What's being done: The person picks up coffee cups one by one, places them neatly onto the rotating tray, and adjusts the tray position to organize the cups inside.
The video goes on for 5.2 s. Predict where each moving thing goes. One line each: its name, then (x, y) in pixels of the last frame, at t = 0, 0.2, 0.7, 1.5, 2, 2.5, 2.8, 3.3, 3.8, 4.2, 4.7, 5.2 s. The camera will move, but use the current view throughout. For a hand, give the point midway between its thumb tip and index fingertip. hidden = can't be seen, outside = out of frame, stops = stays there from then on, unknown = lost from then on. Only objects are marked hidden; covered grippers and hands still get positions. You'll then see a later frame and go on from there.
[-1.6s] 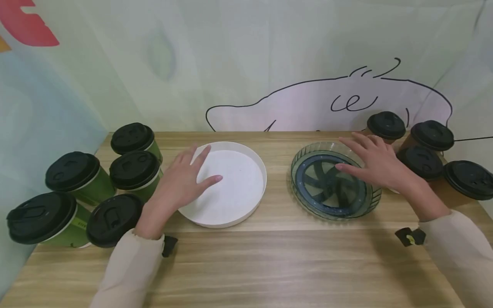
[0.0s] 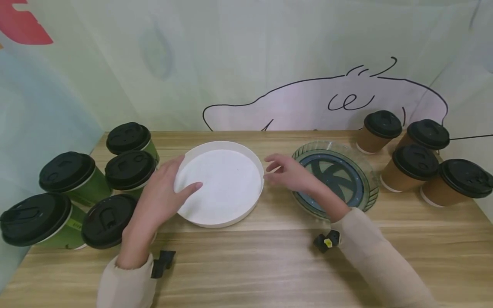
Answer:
left hand: (183, 169) (183, 169) (173, 165) (131, 177) (100, 194) (100, 204) (103, 205) stops

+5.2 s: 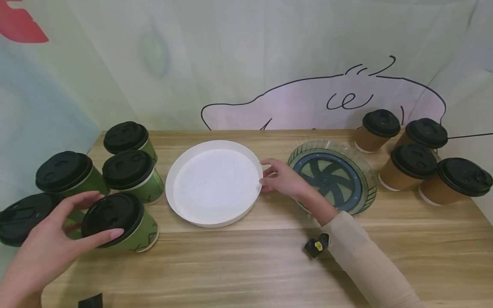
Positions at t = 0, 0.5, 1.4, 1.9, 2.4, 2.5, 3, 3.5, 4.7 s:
green coffee cup with black lid: (122, 222) (124, 221) (130, 211) (138, 196) (154, 180) (157, 178) (168, 172) (176, 165) (180, 160)
left hand: (103, 207) (104, 205) (111, 193) (118, 178) (133, 160) (136, 158) (149, 151) (160, 146) (165, 142)

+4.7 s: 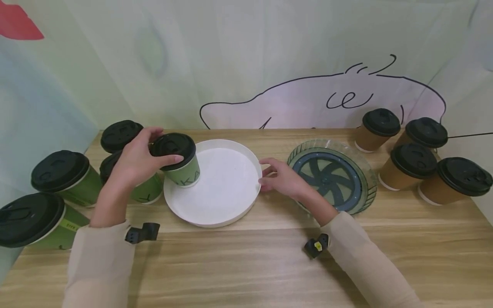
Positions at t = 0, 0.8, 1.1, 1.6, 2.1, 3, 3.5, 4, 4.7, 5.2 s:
green coffee cup with black lid: (178, 160) (177, 159) (176, 159) (177, 159) (177, 159) (177, 159) (179, 155) (181, 152) (185, 148) (188, 147)
left hand: (163, 142) (163, 141) (162, 142) (154, 141) (138, 146) (118, 158) (112, 160) stops

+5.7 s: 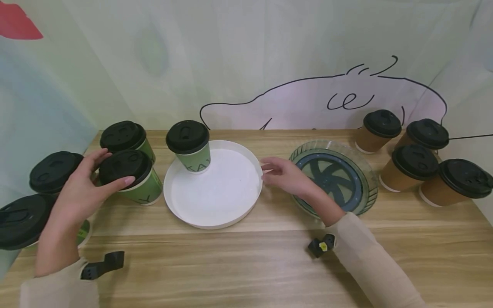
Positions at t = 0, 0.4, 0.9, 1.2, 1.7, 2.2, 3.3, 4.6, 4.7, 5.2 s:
green coffee cup with black lid: (190, 146) (193, 145) (197, 144) (198, 143) (204, 141) stops
green coffee cup with black lid: (132, 177) (132, 178) (132, 177) (130, 176) (128, 170) (127, 163) (156, 156) hidden hidden (173, 163)
left hand: (112, 160) (111, 160) (112, 160) (107, 160) (102, 152) (101, 144) (135, 137) unknown

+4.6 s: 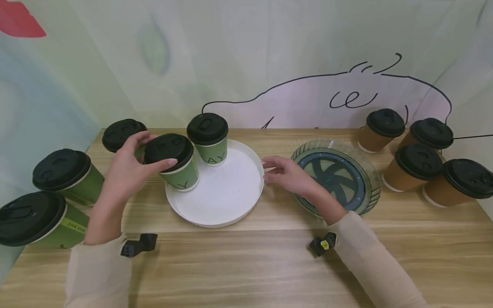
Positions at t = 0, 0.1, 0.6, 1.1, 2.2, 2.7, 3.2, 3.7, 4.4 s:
green coffee cup with black lid: (210, 139) (210, 139) (210, 139) (212, 139) (216, 139) (220, 139) (226, 140) (228, 141) (233, 143)
green coffee cup with black lid: hidden hidden (175, 161) (176, 160) (178, 156) (181, 153) (185, 149) (187, 148) (192, 144)

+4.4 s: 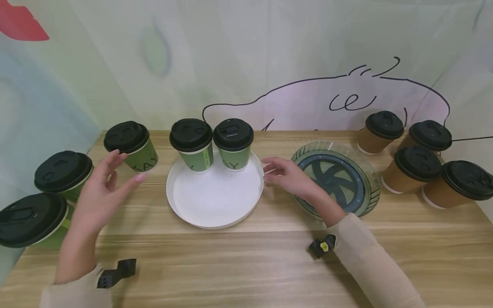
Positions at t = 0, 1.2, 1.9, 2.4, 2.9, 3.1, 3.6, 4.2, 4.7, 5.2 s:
left hand: (123, 161) (68, 177) (34, 194) (18, 193) unknown

